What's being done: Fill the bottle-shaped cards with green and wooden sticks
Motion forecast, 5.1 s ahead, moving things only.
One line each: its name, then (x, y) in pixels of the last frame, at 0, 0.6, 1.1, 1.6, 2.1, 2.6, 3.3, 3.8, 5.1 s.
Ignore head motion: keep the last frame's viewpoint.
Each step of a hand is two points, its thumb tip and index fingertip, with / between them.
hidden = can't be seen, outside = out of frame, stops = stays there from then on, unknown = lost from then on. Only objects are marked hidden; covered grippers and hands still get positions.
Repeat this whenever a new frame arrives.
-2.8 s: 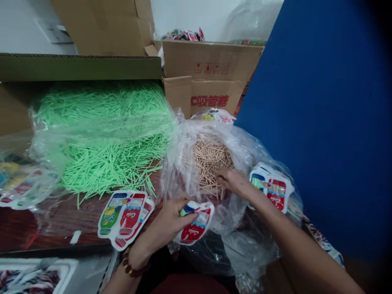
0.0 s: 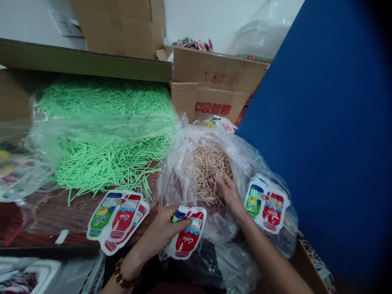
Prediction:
bottle-shaped green and red card: (186, 232) (187, 233) (188, 231) (189, 230) (193, 228) (193, 225) (190, 207) (186, 205) (267, 207)
bunch of wooden sticks: (217, 179) (216, 183) (218, 184) (218, 185) (218, 187) (214, 191) (197, 194) (194, 196) (280, 207)
left hand: (193, 221)/(192, 223) (193, 221)/(191, 225) (193, 220)/(192, 223) (195, 219)/(194, 221) (198, 218)/(197, 220) (197, 214)/(198, 213) (196, 198)/(197, 195) (189, 202)/(186, 193) (210, 218)/(211, 205)
right hand: (216, 177)/(214, 181) (218, 184)/(214, 184) (217, 186)/(213, 185) unknown

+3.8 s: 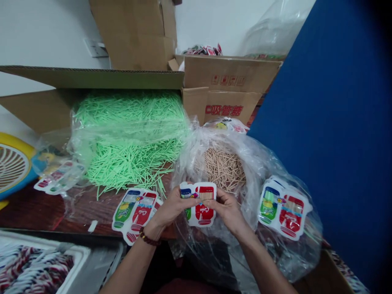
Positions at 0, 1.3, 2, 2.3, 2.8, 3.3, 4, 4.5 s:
bottle-shaped green and red card: (198, 203) (283, 210) (280, 208) stops
bunch of wooden sticks: (206, 194) (299, 211) hidden hidden hidden hidden hidden hidden
left hand: (201, 199)/(198, 191) (222, 215)/(223, 203) (129, 206)/(125, 199) (127, 206)/(124, 199) (126, 207)/(123, 199) (124, 208)/(122, 200) (122, 208)/(121, 200) (127, 204)/(123, 196)
right hand: (206, 201)/(204, 192) (295, 207)/(313, 205) (158, 178)/(155, 179) (166, 171)/(164, 172) (150, 168)/(153, 169) (132, 177)/(140, 172) (155, 169)/(156, 168) (160, 169)/(160, 171)

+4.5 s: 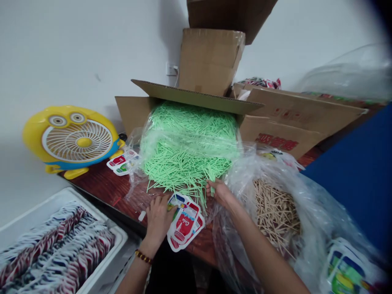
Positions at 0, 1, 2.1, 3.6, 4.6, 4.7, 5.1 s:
bottle-shaped green and red card: (182, 216) (175, 207) (190, 244) (227, 289) (232, 260) stops
bunch of green sticks: (212, 181) hidden (219, 191) (253, 223) (230, 246) stops
left hand: (174, 205)/(171, 196) (170, 202)/(169, 194) (186, 224)/(185, 218) (227, 248)/(224, 257) (225, 233)/(223, 240) stops

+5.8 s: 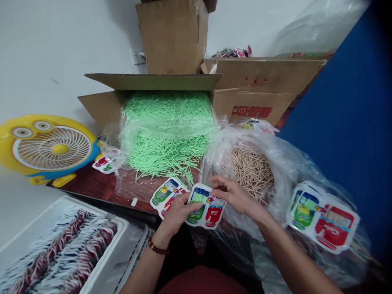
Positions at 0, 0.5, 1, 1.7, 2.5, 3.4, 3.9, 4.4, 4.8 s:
bottle-shaped green and red card: (205, 207) (208, 209) (211, 208) (218, 221) (213, 222) (212, 222) (214, 223) (216, 224) (219, 228)
bunch of wooden sticks: hidden hidden hidden hidden hidden (260, 163) (249, 185) (257, 188) (256, 193)
left hand: (204, 205)/(205, 199) (203, 204)/(205, 201) (209, 206)/(207, 196) (222, 209)/(220, 210) (218, 209)/(213, 210) (216, 209)/(213, 208) (219, 210)/(215, 209) (220, 211)/(216, 209) (224, 216)/(221, 216)
right hand: (211, 193)/(207, 187) (212, 195)/(212, 197) (212, 195)/(213, 197) (222, 203)/(225, 209) (248, 162)/(248, 162) (257, 163)/(255, 166) (248, 187)/(245, 185) (257, 186)/(253, 187) (254, 195)/(251, 192)

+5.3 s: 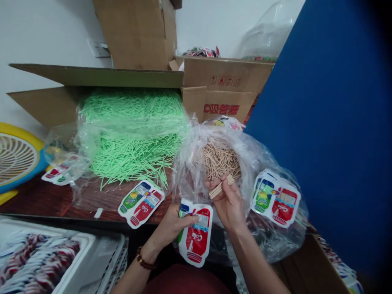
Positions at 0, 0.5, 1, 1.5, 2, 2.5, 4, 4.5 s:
bottle-shaped green and red card: (195, 231) (192, 233) (188, 219) (188, 212) (191, 203) (201, 199) hidden (253, 194)
bunch of wooden sticks: (221, 187) (208, 194) (192, 205) (194, 203) (199, 197) (216, 195) hidden hidden
left hand: (199, 217)/(198, 217) (195, 218)/(197, 212) (191, 206)/(191, 204) (188, 203)/(186, 197) (192, 197)/(189, 190) (201, 195)/(196, 192) (131, 192)/(129, 192) (133, 192)/(132, 189)
right hand: (224, 180)/(223, 179) (208, 189)/(207, 187) (198, 200)/(191, 190) (192, 210)/(189, 199) (199, 202)/(197, 192) (210, 199)/(210, 192) unknown

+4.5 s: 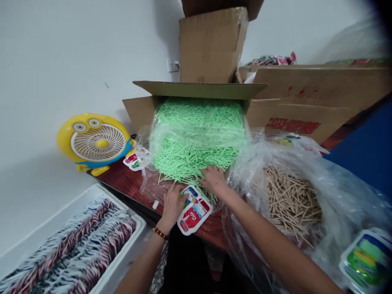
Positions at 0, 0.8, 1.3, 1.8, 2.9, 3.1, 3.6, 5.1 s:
bottle-shaped green and red card: (194, 209) (187, 203) (192, 202) (192, 204) (198, 219) (204, 220) (209, 234) (228, 220)
bunch of green sticks: hidden hidden (212, 173) (215, 177) (229, 171) (221, 185) (216, 191) (220, 209)
left hand: (186, 194)/(186, 191) (181, 189)/(181, 189) (189, 190)/(189, 189) (188, 193)/(187, 192) (194, 197)/(193, 197) (202, 200)/(202, 200) (207, 207)/(203, 214) (217, 204)/(218, 204)
right hand: (201, 179)/(204, 175) (204, 173)/(202, 174) (207, 174)/(206, 175) (211, 177)/(212, 178) (226, 168)/(225, 168) (216, 182)/(215, 183) (214, 197)/(214, 200) (234, 209)/(226, 202)

